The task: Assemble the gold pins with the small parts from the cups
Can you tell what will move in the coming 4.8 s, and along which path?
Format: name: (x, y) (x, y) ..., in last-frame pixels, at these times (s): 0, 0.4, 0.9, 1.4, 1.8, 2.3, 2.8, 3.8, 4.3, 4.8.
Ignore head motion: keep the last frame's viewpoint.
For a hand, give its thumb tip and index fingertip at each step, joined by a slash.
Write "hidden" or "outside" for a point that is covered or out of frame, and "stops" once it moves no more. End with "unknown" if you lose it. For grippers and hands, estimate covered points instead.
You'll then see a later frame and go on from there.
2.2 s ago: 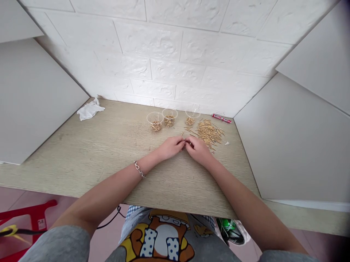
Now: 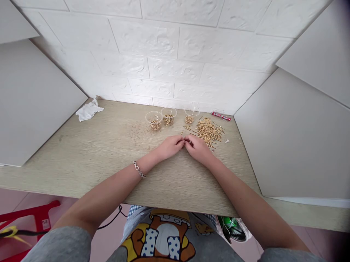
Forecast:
left hand: (185, 142)/(183, 148) (185, 142)/(183, 148) (185, 142)/(183, 148) (184, 140)/(183, 146) (185, 137)/(182, 146) (185, 138)/(183, 146) (186, 136)/(183, 144) (181, 134)/(180, 138) (183, 136)/(181, 141) (186, 139)/(183, 144)

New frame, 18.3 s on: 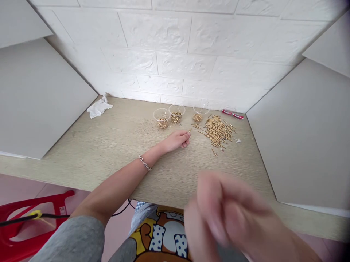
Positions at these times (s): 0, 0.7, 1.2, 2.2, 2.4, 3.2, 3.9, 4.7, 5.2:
right hand: (278, 210)/(228, 243) (194, 137)/(192, 143) (192, 139)/(191, 140) (192, 139)/(189, 140) (193, 137)/(191, 139) (193, 137)/(194, 140) stops

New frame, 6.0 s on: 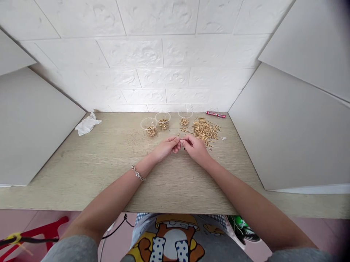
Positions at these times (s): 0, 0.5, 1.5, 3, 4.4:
right hand: (182, 141)/(181, 145) (183, 141)/(181, 143) (186, 139)/(182, 137) (189, 135)/(184, 136) (185, 139)/(188, 147)

